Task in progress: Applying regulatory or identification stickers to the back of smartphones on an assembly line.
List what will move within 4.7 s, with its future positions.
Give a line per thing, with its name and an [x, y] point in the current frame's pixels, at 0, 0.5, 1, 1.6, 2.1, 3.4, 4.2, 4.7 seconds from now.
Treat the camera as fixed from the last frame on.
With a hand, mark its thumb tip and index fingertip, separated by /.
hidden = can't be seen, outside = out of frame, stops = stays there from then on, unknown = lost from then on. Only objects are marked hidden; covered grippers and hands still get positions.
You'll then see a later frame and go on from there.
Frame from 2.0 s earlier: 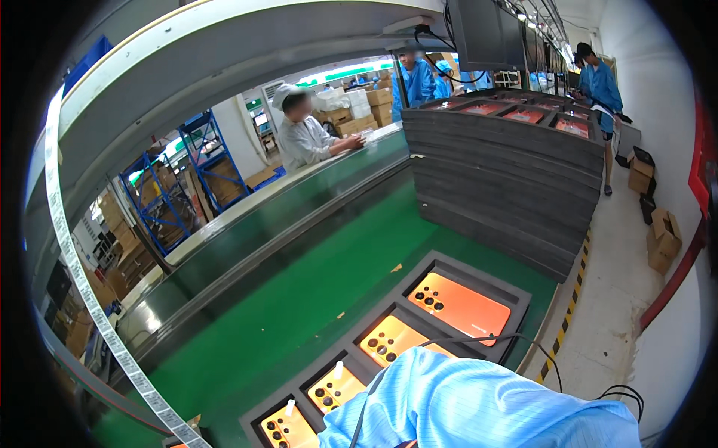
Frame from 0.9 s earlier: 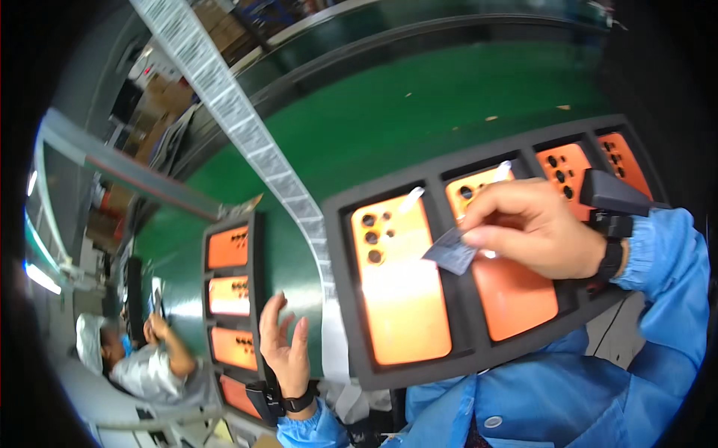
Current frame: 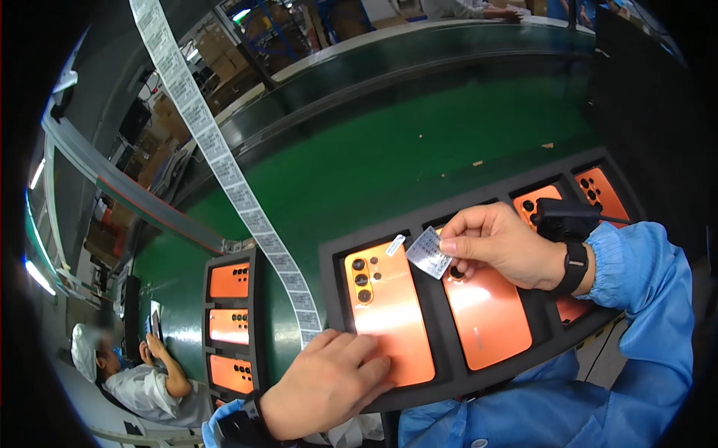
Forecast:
printed regulatory sticker: [430, 253] [400, 262] [402, 262] [400, 265] [403, 262] [416, 257] [417, 246] [415, 243]
left hand: [376, 389]/[382, 365] [367, 271]/[380, 252] [365, 272]/[370, 252] [375, 272]/[381, 255] [370, 264]/[378, 244] [356, 336]/[367, 320] [378, 267]/[389, 250] [372, 270]/[374, 255]
right hand: [442, 241]/[439, 249] [413, 252]/[410, 260] [412, 253]/[412, 261] [410, 255]/[411, 262] [413, 251]/[414, 258] [428, 248]/[428, 253] [433, 237]/[431, 245] [432, 236]/[429, 244]

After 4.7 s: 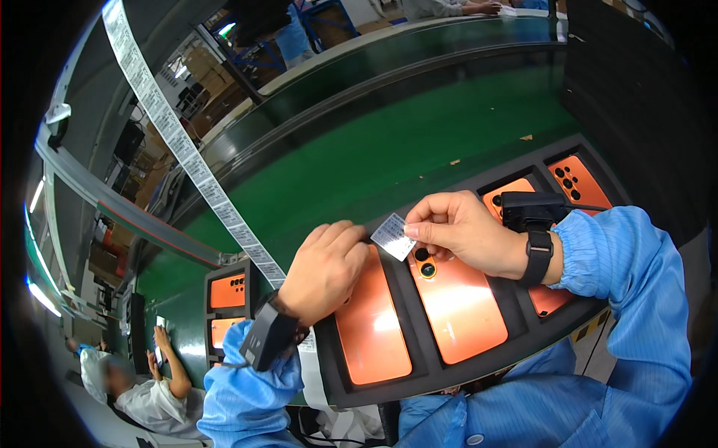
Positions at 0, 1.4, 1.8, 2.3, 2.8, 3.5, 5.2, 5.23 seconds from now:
printed regulatory sticker: [394, 236] [384, 326] [385, 326] [385, 326] [385, 324] [386, 324] hidden hidden
clear protective film with pull tab: [369, 314] [371, 405] [371, 405] [371, 406] [370, 405] [368, 407] [358, 277] [359, 278]
left hand: [358, 264]/[359, 251] outside outside outside outside outside [382, 337]/[371, 291] [384, 339]/[373, 292]
right hand: [409, 229]/[408, 236] [375, 320]/[381, 311] [374, 320]/[383, 312] [373, 320]/[383, 312] [374, 319]/[383, 312] [375, 321]/[384, 312] [387, 300]/[382, 290] [387, 303]/[383, 292]

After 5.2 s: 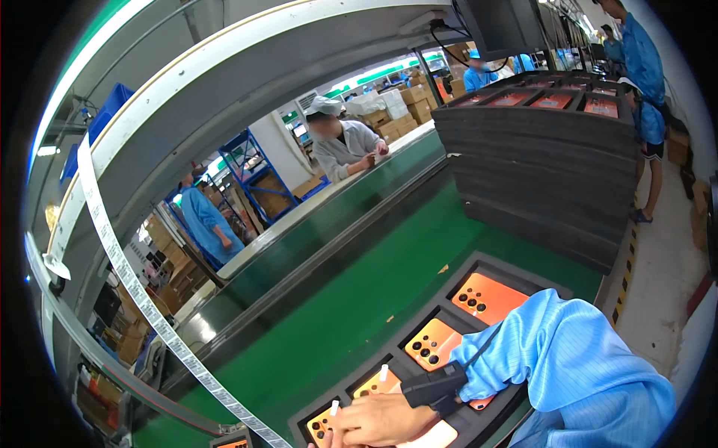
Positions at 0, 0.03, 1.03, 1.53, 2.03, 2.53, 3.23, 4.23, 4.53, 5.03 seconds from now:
long white label strip: [140, 297] [140, 297] [237, 405] [226, 429] [219, 446] [224, 420] [240, 401] stops
printed regulatory sticker: hidden hidden hidden outside outside outside [389, 373] [387, 340] [396, 410] [410, 423]
clear protective film with pull tab: [381, 386] [381, 386] [381, 386] [381, 386] [381, 386] [381, 386] [409, 422] [406, 415] outside outside
left hand: outside/[346, 435] outside/[348, 435] [294, 447]/[274, 436] outside outside outside [397, 387]/[394, 373] [409, 431]/[400, 420] outside outside
right hand: [360, 439]/[353, 433] [361, 440]/[355, 434] [369, 437]/[356, 427] outside outside outside [409, 371]/[407, 363] [402, 332]/[399, 333] [402, 405]/[404, 398] [412, 418]/[416, 411]

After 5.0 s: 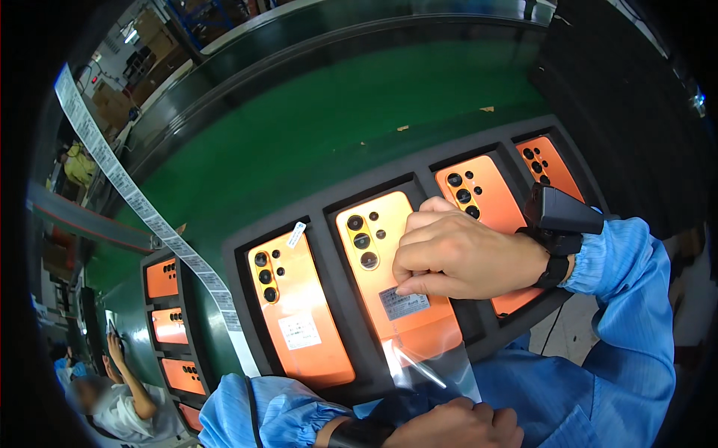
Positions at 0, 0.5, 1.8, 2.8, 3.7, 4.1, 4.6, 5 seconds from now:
long white label strip: [155, 224] [155, 224] [155, 224] [155, 224] [155, 224] [132, 232] [90, 334] [100, 291]
printed regulatory sticker: hidden hidden hidden hidden hidden [216, 338] [211, 390] [224, 390]
clear protective film with pull tab: [432, 370] [431, 372] [430, 371] [426, 369] [401, 276] [414, 293] stops
left hand: [492, 447]/[478, 442] [494, 444]/[478, 440] [492, 446]/[476, 442] outside/[476, 446] [198, 259]/[170, 230] [195, 304]/[218, 308] [187, 375]/[207, 361] [200, 378]/[213, 359]
right hand: [405, 291]/[413, 282] [405, 289]/[417, 283] [404, 294]/[413, 284] [403, 295]/[364, 247] [414, 192]/[397, 185] [319, 273]/[301, 260] [236, 383]/[211, 374] [258, 397]/[243, 398]

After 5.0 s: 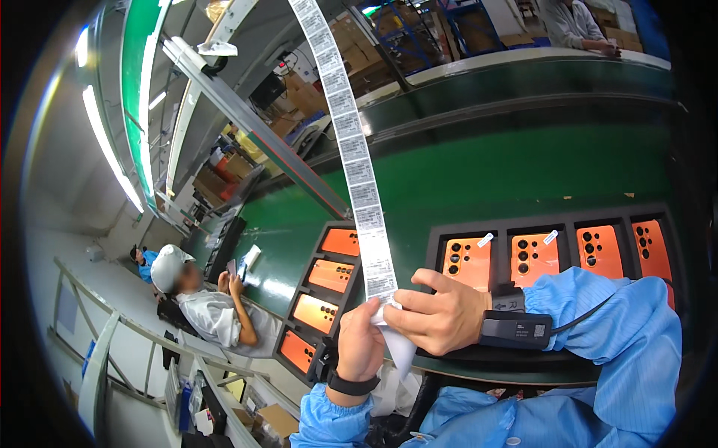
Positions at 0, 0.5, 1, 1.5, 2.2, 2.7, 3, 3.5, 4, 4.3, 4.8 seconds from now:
long white label strip: [365, 202] [401, 165] stops
printed regulatory sticker: [385, 311] [577, 228] [626, 236] [630, 228] [610, 279] [609, 281] stops
clear protective film: [600, 253] [600, 253] [600, 253] [609, 265] [583, 233] [584, 232] [585, 231] [585, 231] [585, 232] [586, 233] [580, 234]
left hand: [369, 298]/[388, 291] [415, 267]/[406, 227] [577, 346]/[589, 334] [575, 333]/[589, 324] [566, 188]/[563, 193] stops
right hand: [410, 323]/[402, 317] [583, 243]/[586, 232] [635, 245]/[635, 239] [637, 236]/[631, 235] [602, 286]/[606, 286] [600, 286]/[607, 287] [599, 287]/[604, 286] [600, 287]/[604, 287] [599, 286]/[608, 286] [598, 293]/[603, 289] [577, 278]/[576, 214]

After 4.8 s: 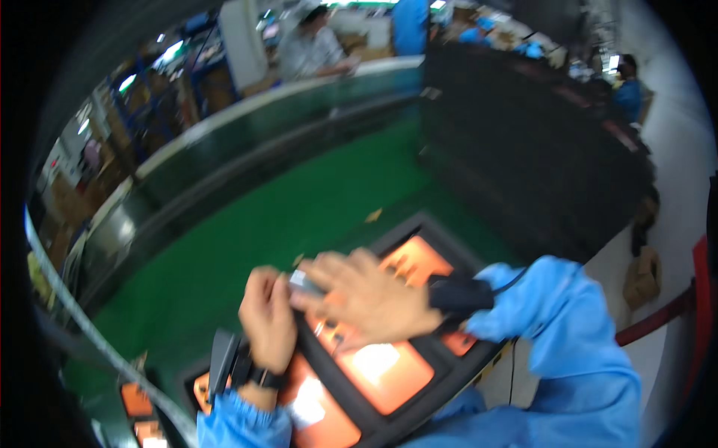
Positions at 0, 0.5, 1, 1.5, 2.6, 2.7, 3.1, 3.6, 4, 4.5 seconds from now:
long white label strip: [95, 338] [95, 338] [95, 338] [95, 338] [95, 338] [95, 338] [101, 356] hidden hidden [63, 285]
printed regulatory sticker: hidden hidden hidden hidden [193, 419] [193, 419] outside [246, 444] [308, 410] [427, 313]
clear protective film: [325, 308] [335, 300] [337, 297] [343, 310] [379, 340] [381, 342] [357, 332] stops
left hand: [283, 276]/[286, 280] [283, 280]/[285, 285] [283, 278]/[284, 285] [300, 278]/[303, 276] [167, 401]/[145, 380] [177, 405]/[170, 389] [166, 440]/[190, 440] outside outside/[171, 437] [195, 416]/[153, 368]
right hand: [350, 349]/[305, 297] [377, 352]/[325, 292] [364, 349]/[320, 273] [366, 286]/[351, 231] [409, 374]/[359, 334] [400, 365]/[358, 332] outside outside outside [440, 339]/[434, 321]

